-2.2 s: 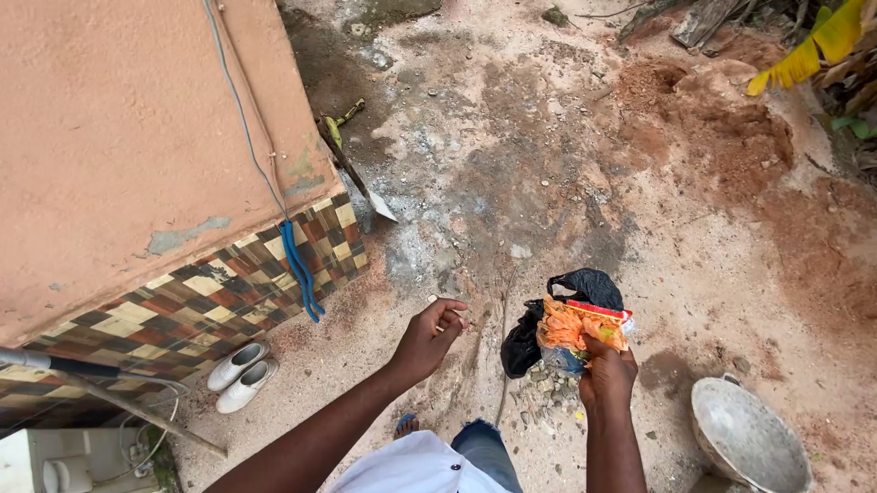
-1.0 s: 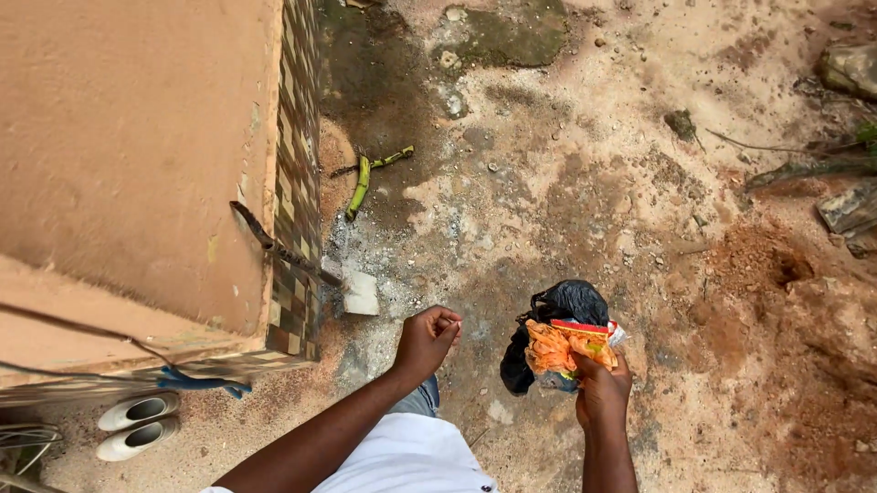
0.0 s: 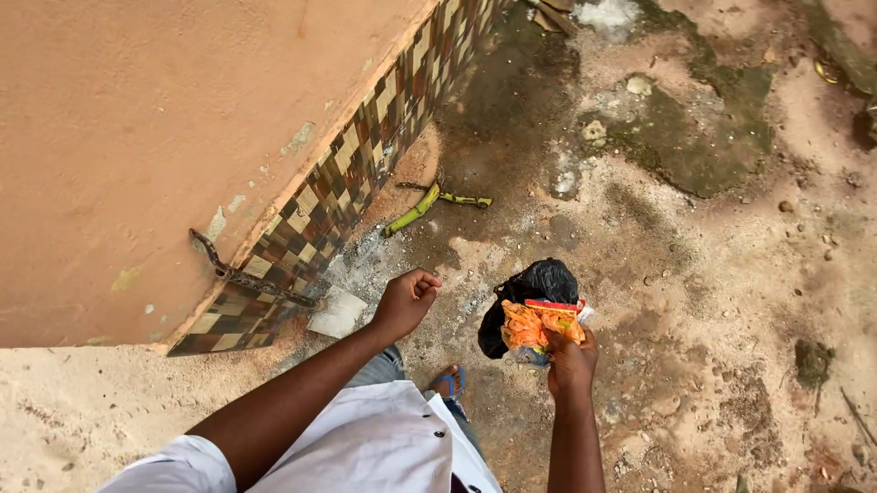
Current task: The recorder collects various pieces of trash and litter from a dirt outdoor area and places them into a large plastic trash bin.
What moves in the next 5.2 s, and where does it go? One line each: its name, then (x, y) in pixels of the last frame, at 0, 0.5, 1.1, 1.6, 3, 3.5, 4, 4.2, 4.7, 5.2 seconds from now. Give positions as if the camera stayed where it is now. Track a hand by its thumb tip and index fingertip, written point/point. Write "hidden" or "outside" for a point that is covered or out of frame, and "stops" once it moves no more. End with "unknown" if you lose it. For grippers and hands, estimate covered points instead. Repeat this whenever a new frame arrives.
bundle of black and orange plastic bags and wrappers: (536, 314) (527, 212) (480, 173) (470, 198) (472, 209) (476, 210) (496, 208) (520, 208) (609, 210) (797, 193)
green plantain stalks: (430, 203) (430, 203) (430, 203) (429, 198) (451, 209) (448, 212) (456, 211) (470, 199) (546, 162) (687, 146)
left hand: (435, 290)/(437, 286) (432, 181)/(432, 180) (432, 168)/(428, 164) (423, 207)/(417, 197) (445, 200)/(446, 201) (444, 203)/(445, 205) (462, 204)/(456, 194) (478, 192)/(472, 184) (556, 153)/(549, 146) (706, 133)/(701, 122)
right hand: (549, 332)/(568, 318) (541, 219)/(551, 209) (491, 180)/(497, 173) (480, 204)/(484, 194) (480, 216)/(484, 206) (483, 219)/(487, 208) (506, 216)/(510, 205) (529, 218)/(539, 209) (615, 227)/(635, 223) (798, 210)/(825, 214)

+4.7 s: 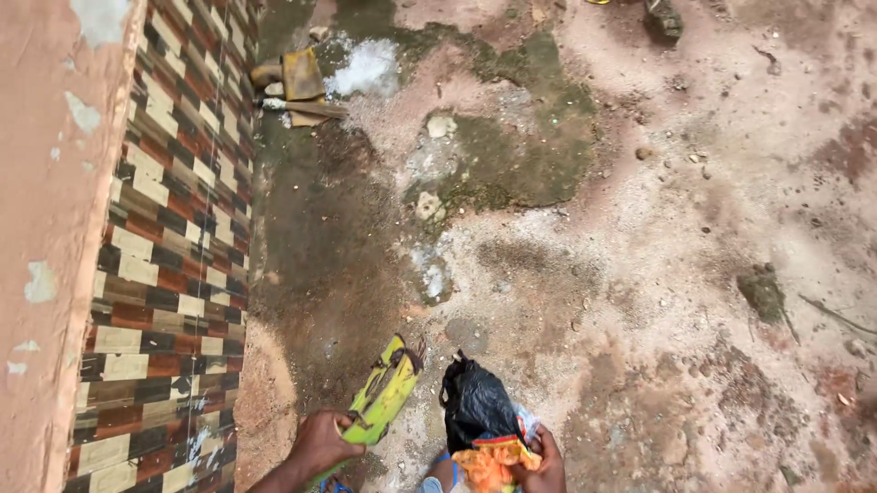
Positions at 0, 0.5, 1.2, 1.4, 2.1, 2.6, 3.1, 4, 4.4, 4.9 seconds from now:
bundle of black and orange plastic bags and wrappers: (486, 426) (702, 377) outside outside outside outside outside outside outside outside
green plantain stalks: (370, 409) (540, 308) (713, 130) (752, 100) outside outside outside outside outside outside
left hand: (362, 453)/(349, 434) (529, 348)/(512, 319) (709, 143)/(698, 127) (752, 108)/(737, 99) outside outside outside outside outside outside
right hand: (508, 462)/(527, 421) (725, 423)/(757, 391) outside outside outside outside outside outside outside outside

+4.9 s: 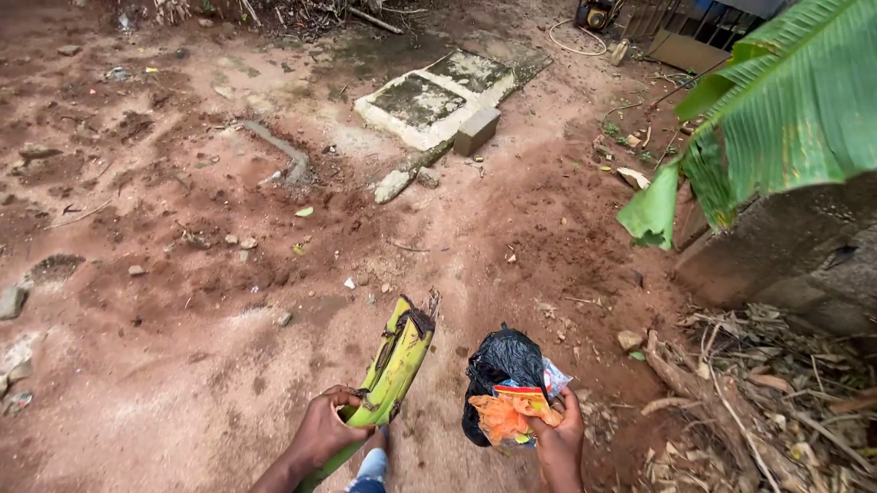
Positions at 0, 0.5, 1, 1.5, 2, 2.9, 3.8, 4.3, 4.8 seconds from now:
bundle of black and orange plastic bags and wrappers: (513, 390) (509, 249) (520, 178) (530, 100) (561, 54) (588, 15) outside outside outside
green plantain stalks: (381, 383) (410, 210) (453, 126) (474, 83) (501, 45) (542, 3) outside outside outside
left hand: (370, 431)/(359, 410) (402, 232)/(395, 222) (446, 140)/(439, 133) (467, 93)/(461, 89) (498, 49)/(493, 51) (539, 7)/(534, 6) outside outside outside
right hand: (525, 412)/(553, 381) (513, 260)/(539, 249) (525, 182)/(544, 171) (536, 103)/(553, 98) (561, 58)/(578, 53) (591, 17)/(603, 13) outside outside outside

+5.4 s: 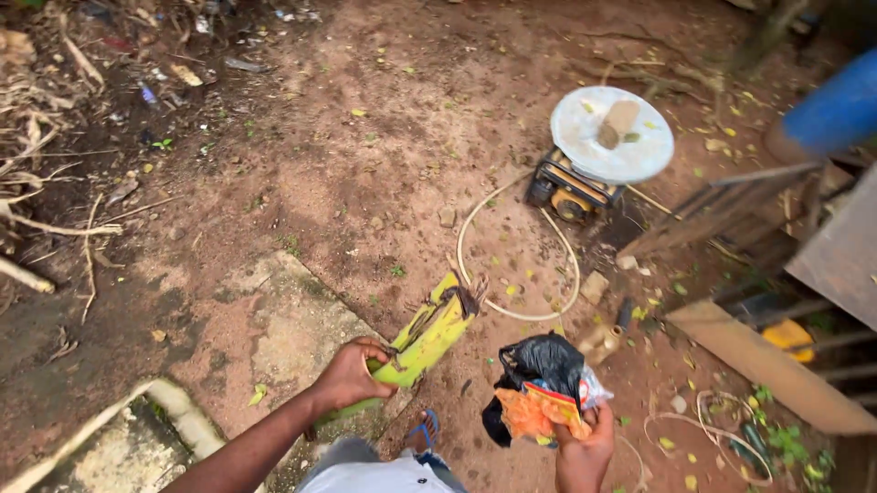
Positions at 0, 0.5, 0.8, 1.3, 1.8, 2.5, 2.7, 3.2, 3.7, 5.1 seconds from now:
bundle of black and orange plastic bags and wrappers: (541, 390) (522, 195) (509, 124) (460, 40) outside outside outside outside outside outside
green plantain stalks: (411, 346) (417, 195) (414, 118) (383, 19) outside outside outside outside outside outside
left hand: (396, 392)/(390, 370) (417, 223)/(408, 214) (411, 143)/(403, 136) (388, 37)/(380, 35) outside outside outside outside outside outside
right hand: (556, 413)/(592, 386) (538, 209)/(560, 183) (517, 133)/(535, 111) (470, 43)/(482, 26) outside outside outside outside outside outside

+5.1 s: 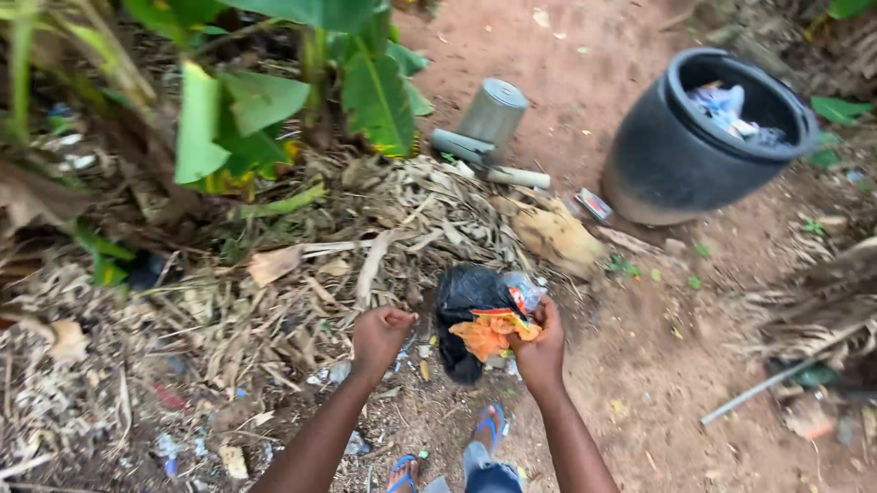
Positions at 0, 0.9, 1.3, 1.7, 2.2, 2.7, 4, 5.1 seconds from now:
bundle of black and orange plastic bags and wrappers: (484, 319) (820, 253) (869, 203) outside outside outside outside hidden
left hand: (414, 315)/(407, 314) (669, 247)/(661, 248) (722, 179)/(707, 194) (795, 139)/(797, 138) (815, 105)/(820, 105) (855, 46)/(855, 46) outside/(858, 50) (726, 223)/(679, 224)
right hand: (505, 327)/(526, 294) (775, 298)/(817, 280) (830, 255)/(868, 245) outside (860, 152)/outside outside (825, 95)/(821, 94) (716, 206)/(669, 221)

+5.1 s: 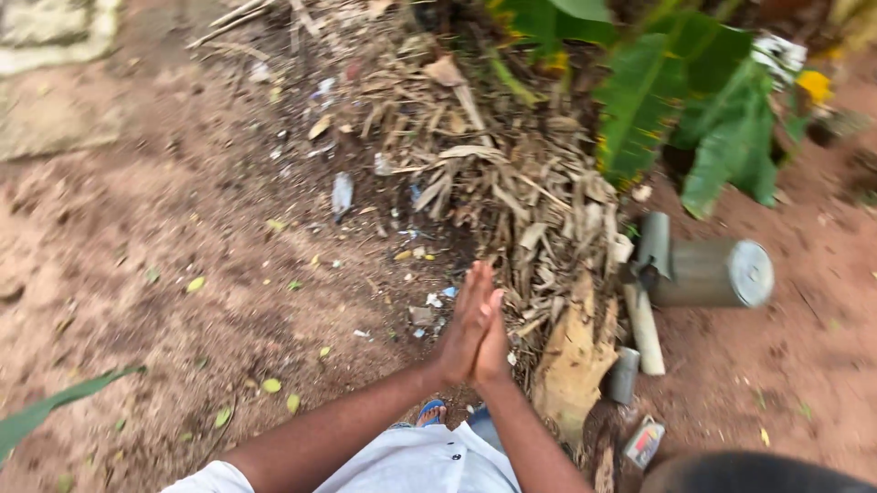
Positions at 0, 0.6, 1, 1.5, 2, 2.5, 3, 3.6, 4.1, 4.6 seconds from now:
crushed clear plastic bottle: (341, 194) (341, 194) (341, 194) (341, 194) (341, 194) (341, 194) (337, 200) (322, 154) (324, 136) (332, 163)
left hand: (475, 303)/(473, 267) (342, 226)/(335, 209) (280, 157)/(275, 143) (209, 145)/(222, 149) (239, 135)/(235, 142) (282, 157)/(281, 159) (295, 179)/(292, 180) (282, 143)/(278, 145) (255, 108)/(251, 109) (252, 134)/(252, 126)
right hand: (498, 296)/(483, 270) (358, 211)/(340, 209) (297, 161)/(288, 168) (237, 143)/(235, 134) (284, 159)/(285, 155) (321, 169)/(319, 168) (334, 169)/(324, 168) (314, 136)/(321, 141) (309, 115)/(318, 124) (306, 155)/(317, 167)

